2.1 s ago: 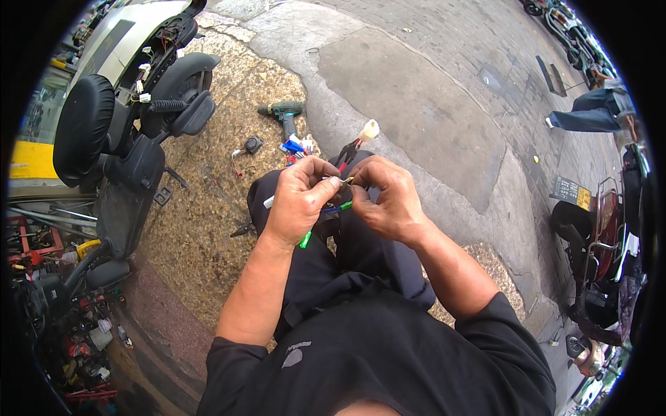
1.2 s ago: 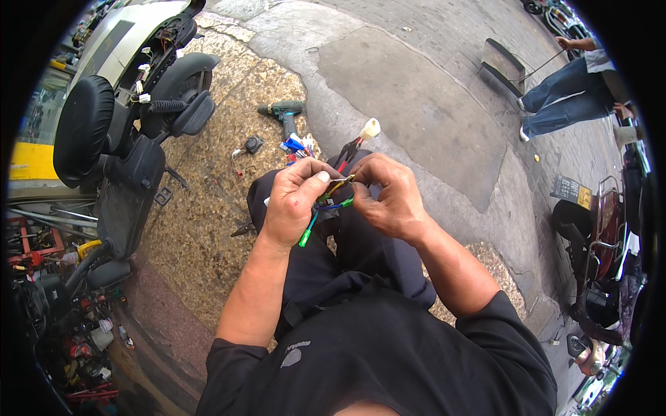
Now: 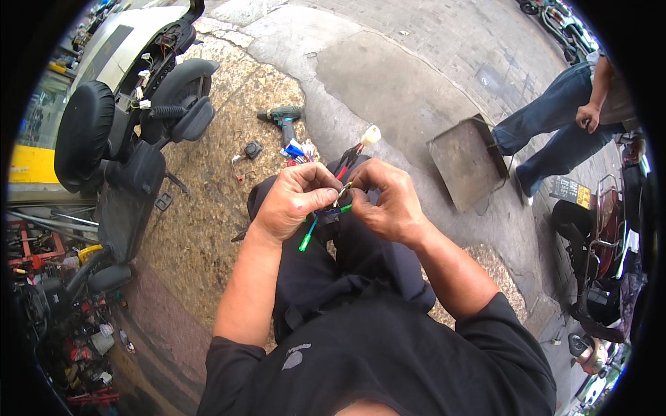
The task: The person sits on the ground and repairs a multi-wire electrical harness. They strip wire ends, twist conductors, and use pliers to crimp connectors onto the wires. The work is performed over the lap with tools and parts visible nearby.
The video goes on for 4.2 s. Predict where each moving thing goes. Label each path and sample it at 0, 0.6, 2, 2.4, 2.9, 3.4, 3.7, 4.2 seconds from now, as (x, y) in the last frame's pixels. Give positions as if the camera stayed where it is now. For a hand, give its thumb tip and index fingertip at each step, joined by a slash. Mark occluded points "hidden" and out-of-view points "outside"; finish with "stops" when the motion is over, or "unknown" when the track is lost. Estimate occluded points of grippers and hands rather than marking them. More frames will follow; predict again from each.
multicolored wiring harness with connectors: (341, 193) (336, 191) (339, 178) (342, 181) (344, 180) (343, 181) (342, 180) (331, 178)
left hand: (335, 195)/(336, 187) (335, 196)/(332, 190) (338, 181)/(324, 169) (337, 186)/(329, 163) (339, 181)/(338, 176) (341, 182)/(337, 180) (338, 185)/(334, 179) (315, 170)/(310, 164)
right hand: (357, 192)/(359, 187) (346, 195)/(349, 190) (351, 188)/(356, 186) (356, 187)/(358, 184) (356, 187)/(359, 183) (358, 186)/(358, 181) (370, 167)/(365, 157) (356, 174)/(365, 148)

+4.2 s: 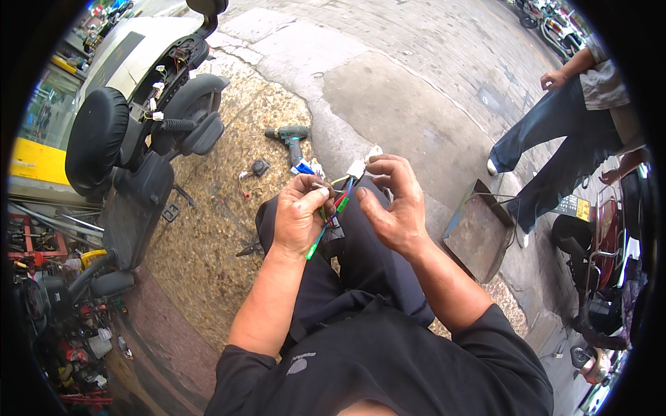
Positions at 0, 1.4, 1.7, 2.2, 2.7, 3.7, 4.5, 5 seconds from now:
left hand: (323, 190)/(318, 184) (331, 190)/(326, 184) (334, 188)/(329, 185) (341, 190)/(338, 190) (338, 193)/(338, 187) (336, 199)/(331, 192) (340, 197)/(336, 194) (340, 200)/(339, 200)
right hand: (361, 194)/(371, 169) (353, 186)/(357, 173) (353, 200)/(355, 190) (350, 199)/(355, 199) (354, 198)/(354, 196) (352, 206)/(331, 185) (354, 201)/(351, 198) (350, 203)/(351, 202)

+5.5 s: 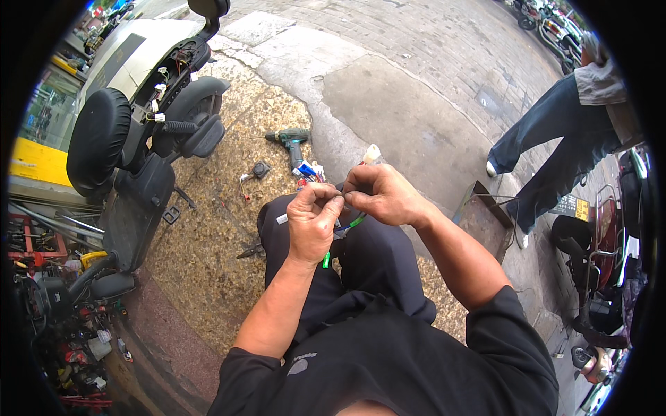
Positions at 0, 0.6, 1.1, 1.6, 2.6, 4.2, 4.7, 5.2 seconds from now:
left hand: (341, 198)/(337, 196) (343, 201)/(338, 201) (334, 201)/(340, 195) (343, 202)/(346, 206) (347, 209)/(346, 208) (345, 206)/(344, 208) (347, 205)/(343, 205) (348, 211)/(346, 207)
right hand: (347, 198)/(350, 199) (348, 199)/(352, 202) (349, 205)/(349, 207) (354, 205)/(351, 202) (353, 203)/(354, 204) (354, 203)/(349, 202) (358, 198)/(357, 195) (361, 205)/(361, 202)

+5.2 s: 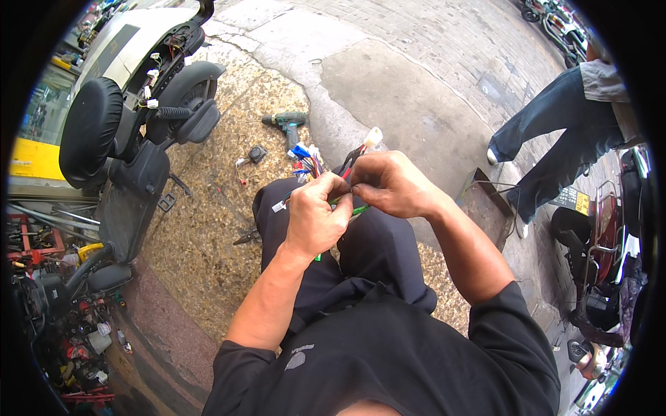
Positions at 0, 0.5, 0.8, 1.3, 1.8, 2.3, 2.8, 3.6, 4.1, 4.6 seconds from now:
multicolored wiring harness with connectors: (350, 189) (349, 192) (350, 191) (350, 188) (334, 186) (328, 186) (330, 185) (334, 181) stops
left hand: (347, 195)/(345, 191) (344, 196)/(343, 195) (345, 195)/(344, 191) (342, 187)/(342, 183) (323, 172)/(326, 169) (315, 170)/(319, 167) (319, 174)/(321, 170) (328, 177)/(322, 173) (331, 176)/(327, 176) (332, 177)/(330, 179)
right hand: (361, 188)/(361, 185) (354, 189)/(356, 194) (353, 182)/(349, 186) (351, 181)/(350, 177) (367, 168)/(366, 160) (333, 181)/(330, 167) (335, 177)/(332, 167) (333, 178)/(328, 169) (336, 179)/(333, 172) (343, 178)/(343, 173)

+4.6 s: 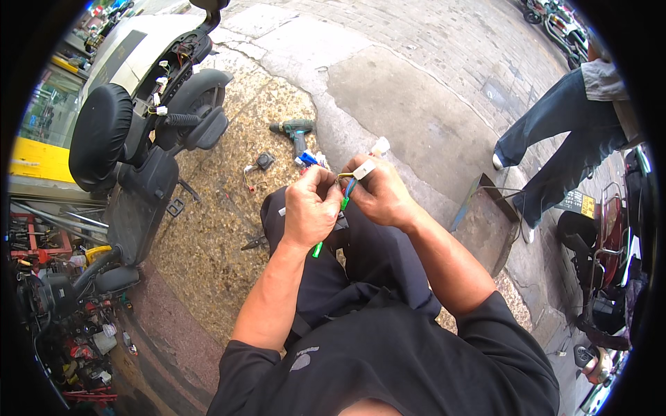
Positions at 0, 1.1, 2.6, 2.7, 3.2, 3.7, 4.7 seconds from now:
left hand: (338, 184)/(336, 186) (341, 186)/(342, 189) (343, 190)/(344, 192) (343, 189)/(345, 191) (346, 191)/(349, 192) (343, 194)/(345, 191) (329, 181)/(331, 180)
right hand: (349, 185)/(348, 180) (347, 187)/(349, 184) (352, 189)/(356, 186) (352, 190)/(356, 187) (354, 192)/(356, 188) (351, 195)/(352, 201) (345, 194)/(345, 178)

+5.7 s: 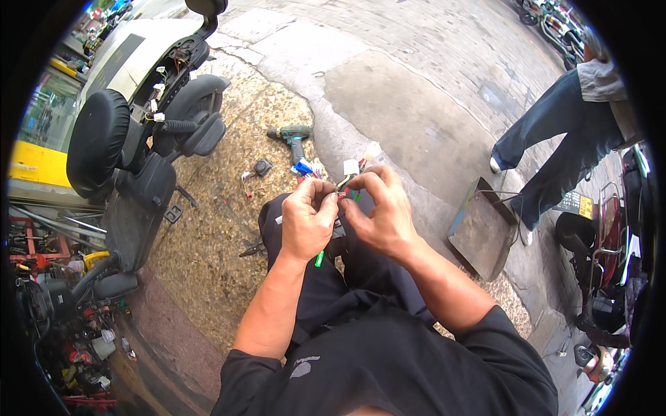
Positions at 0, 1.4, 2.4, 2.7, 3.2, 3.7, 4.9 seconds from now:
multicolored wiring harness with connectors: (340, 194) (338, 202) (338, 203) (339, 204) (339, 206) (340, 197) (353, 204)
left hand: (334, 195)/(334, 193) (333, 194)/(345, 193) (333, 198)/(339, 199) (335, 198)/(336, 203) (337, 200)/(337, 206) (334, 200)/(330, 195) (351, 200)/(350, 202)
right hand: (349, 198)/(352, 187) (350, 197)/(348, 193) (348, 207)/(348, 201) (351, 206)/(350, 201) (351, 209)/(350, 204) (348, 203)/(349, 198) (365, 201)/(365, 195)

